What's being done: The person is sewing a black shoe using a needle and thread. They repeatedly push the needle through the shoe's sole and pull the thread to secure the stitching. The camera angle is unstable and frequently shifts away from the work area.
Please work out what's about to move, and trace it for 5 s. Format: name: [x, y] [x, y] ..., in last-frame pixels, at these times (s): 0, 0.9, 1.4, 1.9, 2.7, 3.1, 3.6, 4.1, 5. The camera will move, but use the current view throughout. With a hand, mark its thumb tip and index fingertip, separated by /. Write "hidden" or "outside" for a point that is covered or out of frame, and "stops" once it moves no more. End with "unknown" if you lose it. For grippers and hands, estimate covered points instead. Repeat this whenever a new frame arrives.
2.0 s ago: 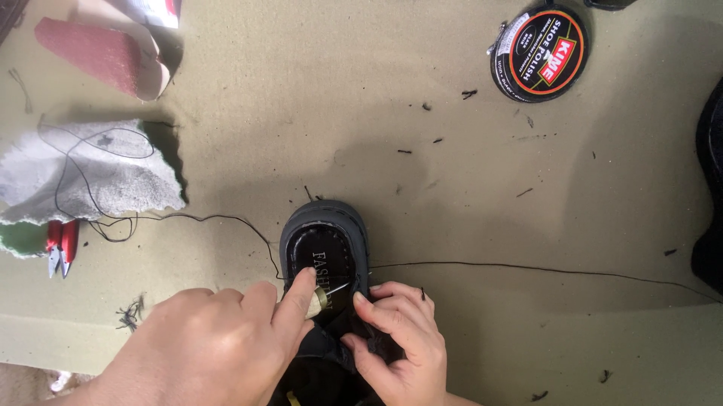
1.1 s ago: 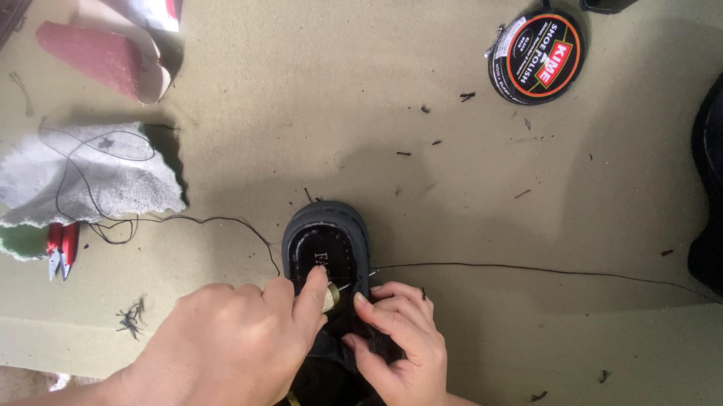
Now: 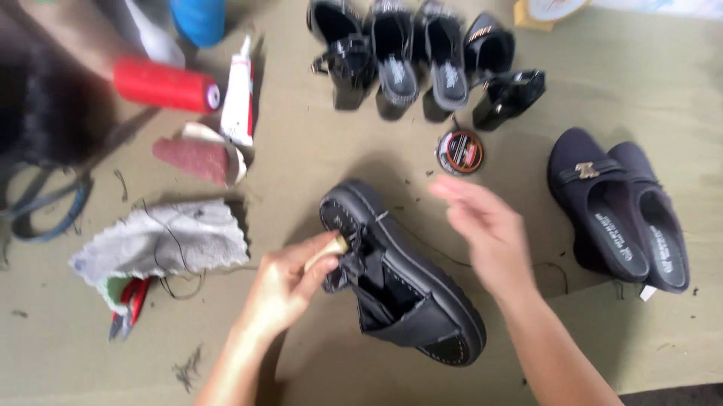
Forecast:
black sandal: [402, 276] [392, 285] [394, 283] [394, 285] [391, 286] [393, 287] [393, 286] [389, 265] [393, 266]
long black thread: [424, 245] [402, 196] [398, 200] [380, 218] [382, 213] [380, 226] [384, 223] [365, 211] [273, 274]
right hand: [453, 211]/[444, 183] [458, 162]/[451, 177] [434, 162]/[426, 164] [386, 216]/[380, 204] [390, 212]/[388, 200] [392, 228]/[393, 218] [397, 237]/[398, 228] [393, 215]/[375, 212] [387, 251]/[385, 225]

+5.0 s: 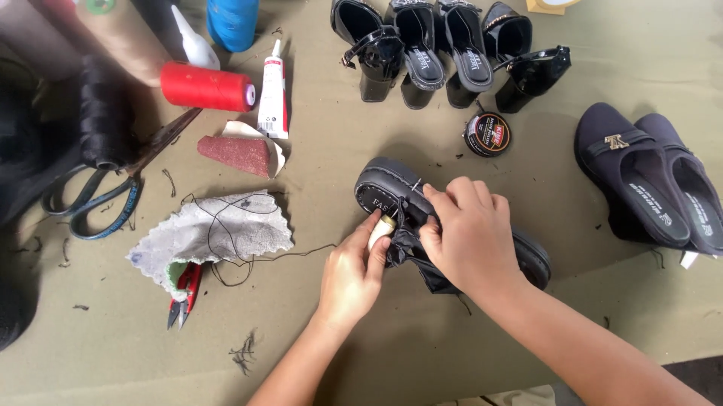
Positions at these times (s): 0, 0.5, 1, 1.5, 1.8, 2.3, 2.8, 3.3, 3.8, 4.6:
wooden-handled stitching awl: [384, 227] [384, 226] [383, 234] [381, 237] [380, 238] [379, 241] [376, 247] [377, 254] [374, 260] [371, 264]
left hand: [385, 241]/[379, 213] [381, 247]/[370, 210] [382, 256]/[369, 219] [378, 257]/[377, 226] [382, 266]/[368, 229] [381, 266]/[367, 231] [376, 268]/[370, 234] [377, 275]/[373, 244] [374, 281]/[371, 250] [362, 277]/[379, 260]
right hand: [434, 220]/[429, 196] [424, 222]/[432, 195] [421, 220]/[430, 195] [419, 219]/[429, 194] [419, 220]/[429, 195] [421, 218]/[431, 192] [422, 216]/[432, 190] [420, 218]/[429, 193] [418, 221]/[425, 193] [423, 213]/[423, 190]

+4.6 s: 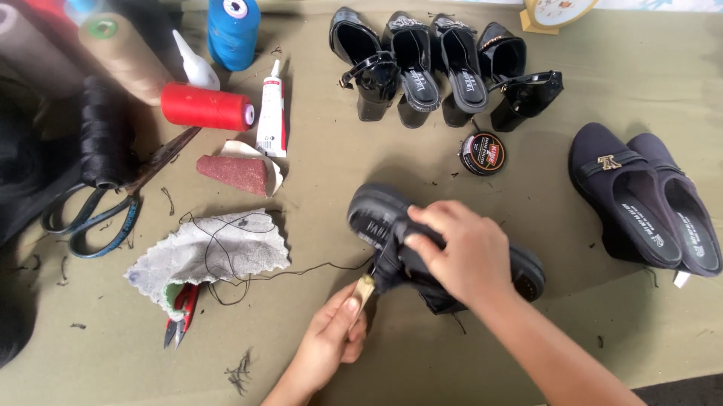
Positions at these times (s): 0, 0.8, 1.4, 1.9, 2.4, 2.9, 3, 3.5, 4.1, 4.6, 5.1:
black sandal: [435, 250] [433, 277] [442, 286] stops
wooden-handled stitching awl: [365, 285] [378, 288] [393, 296] [398, 285] [397, 281] [400, 278] [398, 281] [394, 278] [393, 279] [395, 271] [398, 268]
long black thread: [330, 264] [333, 262] [346, 264] [351, 259] [353, 260] [349, 258] [350, 258] [349, 259] [351, 259] [348, 256] [353, 247]
left hand: [356, 299]/[373, 280] [375, 306]/[375, 278] [395, 316]/[384, 288] [404, 306]/[384, 280] [402, 303]/[381, 279] [406, 301]/[382, 275] [404, 304]/[382, 277] [401, 302]/[377, 275] [400, 303]/[376, 276] [401, 292]/[380, 267] [402, 291]/[384, 264]
right hand: [415, 237]/[416, 214] [441, 255]/[416, 231] [426, 248]/[440, 254] [426, 242]/[427, 234] [427, 242]/[426, 229] [425, 242]/[424, 234] [425, 241]/[425, 232] [427, 241]/[424, 230] stops

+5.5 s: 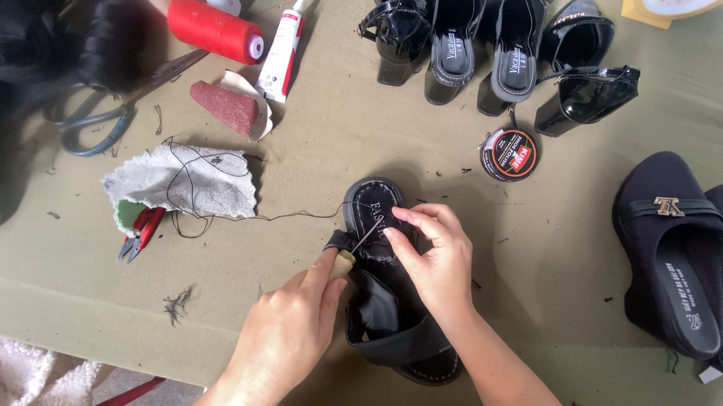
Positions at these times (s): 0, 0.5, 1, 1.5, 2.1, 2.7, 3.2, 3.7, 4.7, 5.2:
black sandal: [395, 284] [395, 283] [396, 283] [396, 283] [397, 287] [388, 282] [388, 280] [378, 283] [380, 270] [383, 259]
wooden-handled stitching awl: [343, 262] [346, 251] [348, 248] [353, 242] hidden hidden [334, 182] [319, 199] [420, 319] [420, 307]
long black thread: [305, 212] [303, 212] [305, 211] [312, 209] [312, 207] [279, 236] [252, 223] [249, 215] [301, 211] [407, 215]
left hand: [339, 287]/[330, 250] [341, 276]/[332, 241] [343, 271]/[334, 238] [347, 265]/[343, 231] unknown
right hand: [390, 229]/[394, 212] [390, 228]/[392, 220] [394, 227]/[395, 217] [395, 227]/[394, 218] [394, 230]/[395, 219] [394, 245]/[426, 211] [397, 291]/[410, 247] [390, 266]/[408, 231] [451, 228]/[451, 241] [520, 236]/[519, 245]

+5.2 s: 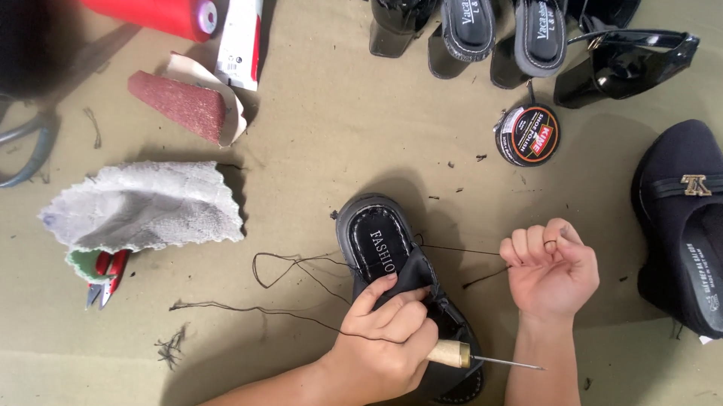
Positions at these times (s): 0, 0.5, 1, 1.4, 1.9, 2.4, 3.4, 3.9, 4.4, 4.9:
black sandal: [409, 295] [409, 297] [407, 296] [407, 296] [415, 305] [412, 303] [414, 309] [415, 285] [404, 304] [399, 317]
wooden-handled stitching awl: [460, 354] [459, 354] [457, 351] [456, 350] [378, 360] [440, 370] [339, 248] [338, 198] [259, 177] [255, 173]
long black thread: [435, 247] [436, 248] [436, 247] [439, 248] [452, 244] [353, 284] [454, 267] [464, 242] [446, 266] [439, 272]
left hand: [409, 329]/[417, 337] [412, 326]/[414, 340] [408, 323]/[412, 335] [406, 321]/[411, 336] [385, 339]/[390, 328] [401, 370]/[442, 363] [354, 256]/[354, 258] [349, 234]/[358, 230] [292, 203]/[281, 185] [295, 199]/[283, 183]
right hand: [556, 249]/[555, 259] [557, 258]/[568, 265] [606, 259]/[609, 271] [617, 261]/[620, 275] [621, 247]/[605, 252] [437, 258]/[422, 241] [473, 275]/[468, 277] [531, 282]/[515, 291] [528, 297]/[520, 317] [518, 297]/[526, 322]

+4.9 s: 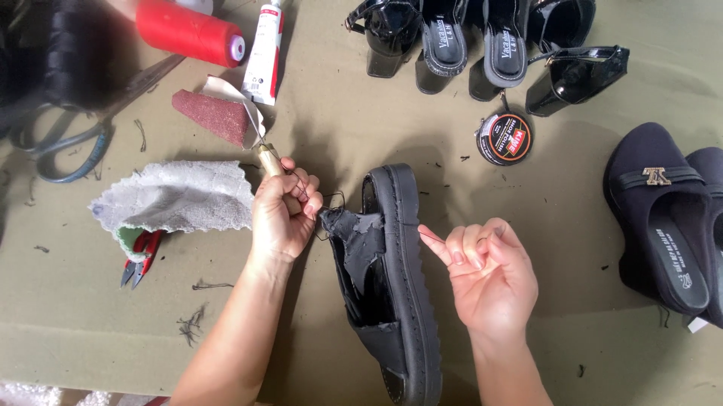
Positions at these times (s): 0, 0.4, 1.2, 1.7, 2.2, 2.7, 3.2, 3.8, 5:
black sandal: [390, 284] [388, 283] [452, 269] [452, 269] [452, 269] [456, 264] [439, 268] stops
wooden-handled stitching awl: [269, 158] [271, 160] [276, 187] [139, 90] [196, 149] [240, 194] [354, 264] [420, 235] [425, 218]
long black thread: [418, 229] [425, 228] [377, 208] [378, 228] [387, 222] [395, 216] [409, 216] stops
left hand: [301, 181]/[291, 168] [300, 186]/[292, 172] [265, 212]/[285, 184] [139, 175]/[135, 75] [169, 198]/[152, 129] [237, 221]/[253, 145] [350, 280]/[356, 262] [407, 247]/[421, 231] [412, 228]/[422, 202]
right hand: [483, 245]/[490, 264] [499, 240]/[507, 261] [665, 294]/[666, 284] [614, 285]/[596, 263] [641, 290]/[612, 286] [466, 253]/[479, 259] [452, 251]/[484, 267] [468, 249]/[486, 255] [459, 242]/[465, 196]

